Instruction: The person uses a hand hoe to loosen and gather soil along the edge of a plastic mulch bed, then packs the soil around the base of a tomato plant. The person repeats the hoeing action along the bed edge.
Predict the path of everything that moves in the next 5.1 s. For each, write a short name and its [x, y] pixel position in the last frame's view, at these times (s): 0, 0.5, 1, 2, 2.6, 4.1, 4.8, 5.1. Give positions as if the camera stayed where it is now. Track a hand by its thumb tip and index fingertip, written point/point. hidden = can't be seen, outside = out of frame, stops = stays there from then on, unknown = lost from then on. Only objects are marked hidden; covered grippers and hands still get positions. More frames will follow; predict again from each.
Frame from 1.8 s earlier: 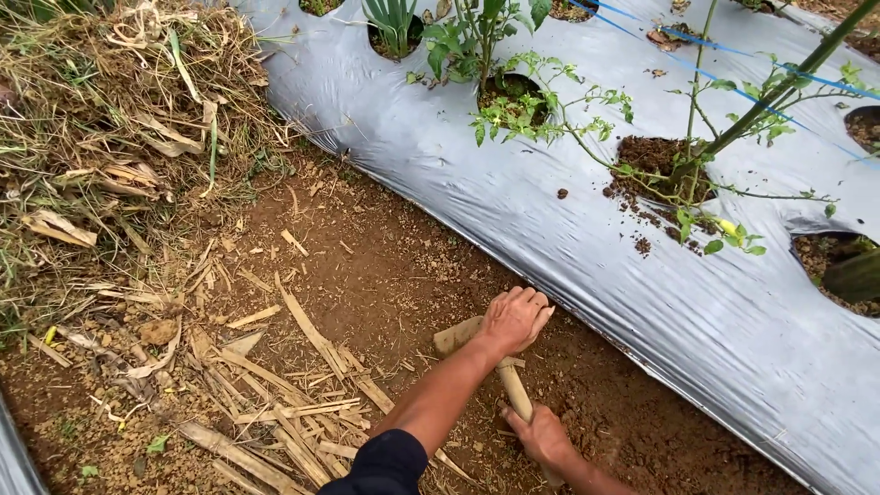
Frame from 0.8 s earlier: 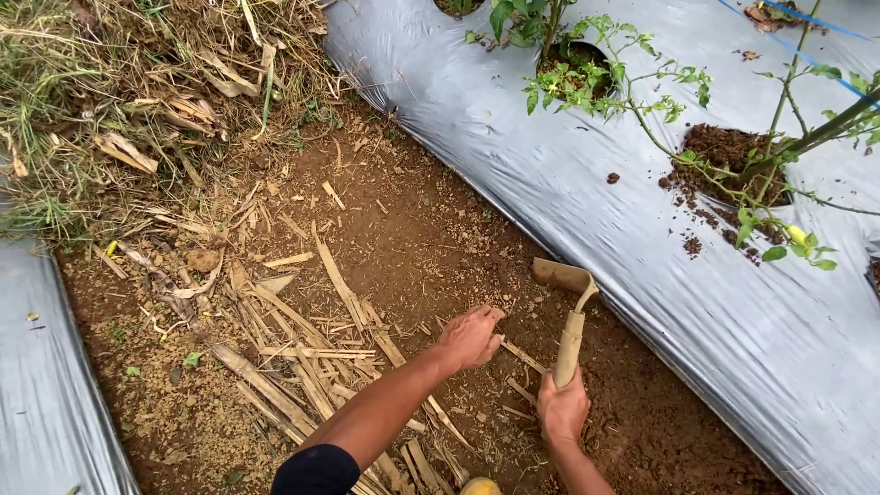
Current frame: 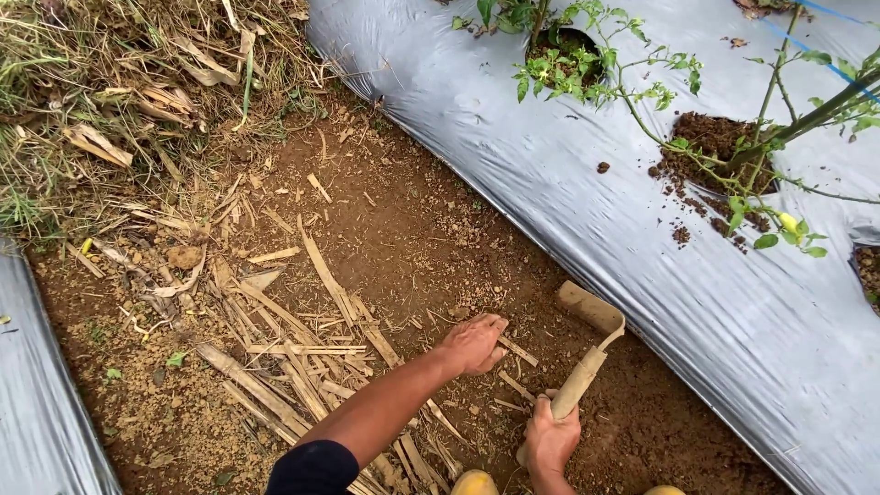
hand hoe with wooden handle: [588, 366] [586, 360] [576, 348] [584, 369] [581, 337] [559, 307] [538, 294] [544, 300]
left hand: [500, 350]/[504, 321] [500, 363]/[506, 333] [499, 360]/[504, 332] [502, 356]/[513, 330] [500, 359]/[506, 336] [486, 355]/[494, 357] [489, 356]/[491, 344] [488, 361]/[487, 351]
right hand: [542, 401]/[544, 395] [535, 391]/[536, 389] [536, 384]/[539, 382] [529, 397]/[532, 394] [535, 380]/[540, 378] [530, 364]/[540, 356] [524, 352]/[531, 346] [525, 350]/[533, 345]

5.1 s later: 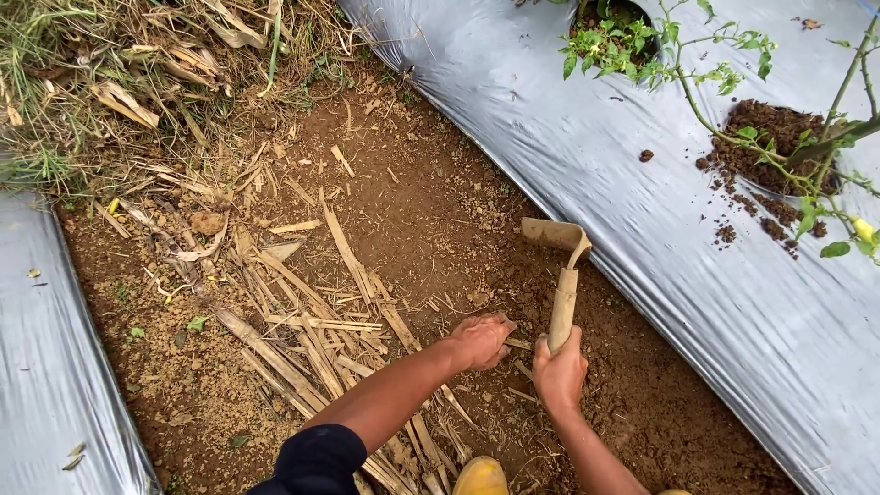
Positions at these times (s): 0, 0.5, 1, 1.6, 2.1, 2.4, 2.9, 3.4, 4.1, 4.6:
hand hoe with wooden handle: [567, 287] [563, 276] [558, 291] [553, 263] [549, 257] [531, 241] [542, 239] [544, 248] [572, 338] [610, 361]
left hand: [502, 345]/[501, 334] [503, 345]/[499, 335] [501, 345]/[499, 330] [496, 345]/[496, 331] [498, 347]/[496, 334] [501, 345]/[502, 330] [494, 347]/[497, 332] [498, 347]/[496, 330] [502, 338]/[523, 317] [509, 339]/[526, 319]
right hand: [543, 337]/[551, 332] [541, 332]/[552, 323] [545, 349]/[556, 337] [538, 320]/[547, 310] [538, 319]/[549, 307] [530, 302]/[541, 290] [540, 302]/[550, 291] [542, 312]/[551, 300] [541, 390]/[552, 386] [570, 400]/[575, 398]

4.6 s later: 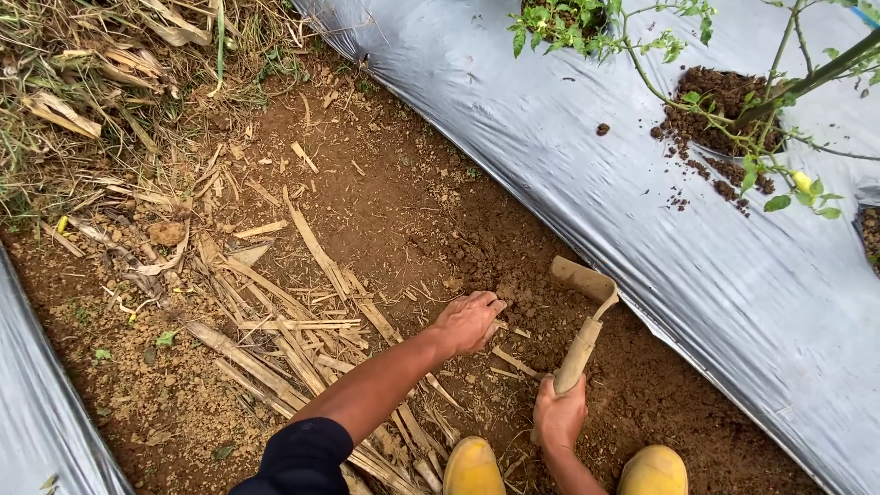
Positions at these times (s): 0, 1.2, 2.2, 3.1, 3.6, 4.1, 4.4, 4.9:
hand hoe with wooden handle: [586, 337] [589, 332] [573, 290] [547, 271] [535, 289] [526, 263] [532, 265] [476, 227]
left hand: [487, 326]/[503, 305] [489, 327]/[504, 310] [480, 328]/[495, 311] [482, 334]/[481, 323] [483, 336]/[484, 322] [482, 339]/[488, 316] [479, 339]/[487, 316] [472, 343]/[479, 323]
right hand: [551, 379]/[556, 377] [542, 378]/[544, 375] [542, 344]/[551, 342] [527, 329]/[534, 324] [519, 341]/[524, 336] [517, 322]/[527, 316] [516, 320]/[525, 312] [493, 278]/[496, 274]

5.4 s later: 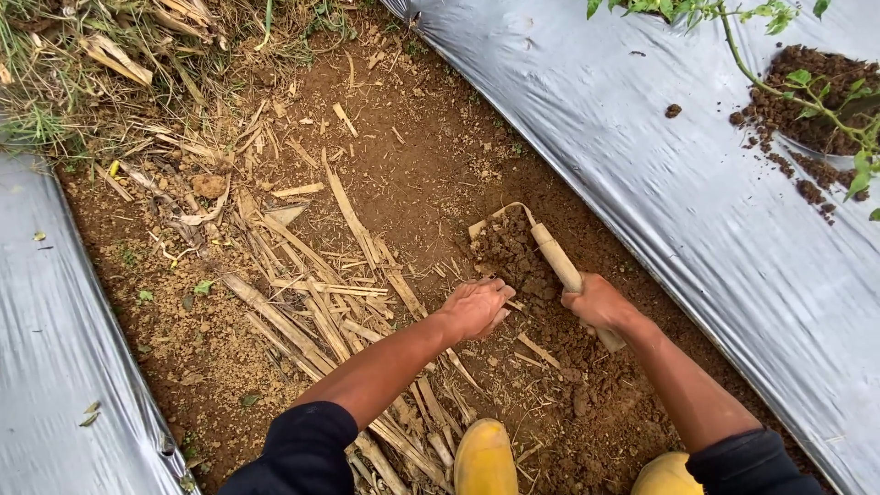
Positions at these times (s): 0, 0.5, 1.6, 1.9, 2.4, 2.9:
hand hoe with wooden handle: [546, 243] [565, 296] [487, 313] stops
left hand: [501, 312]/[507, 297] [497, 262]/[495, 245] [484, 223]/[491, 210] [521, 240]/[516, 226] [526, 255]/[519, 242] [523, 259]/[530, 252]
right hand: [565, 305]/[566, 301] [562, 355]/[561, 349] [478, 370]/[480, 355] [512, 331]/[529, 312] [551, 289]/[572, 261] [545, 268]/[544, 244]

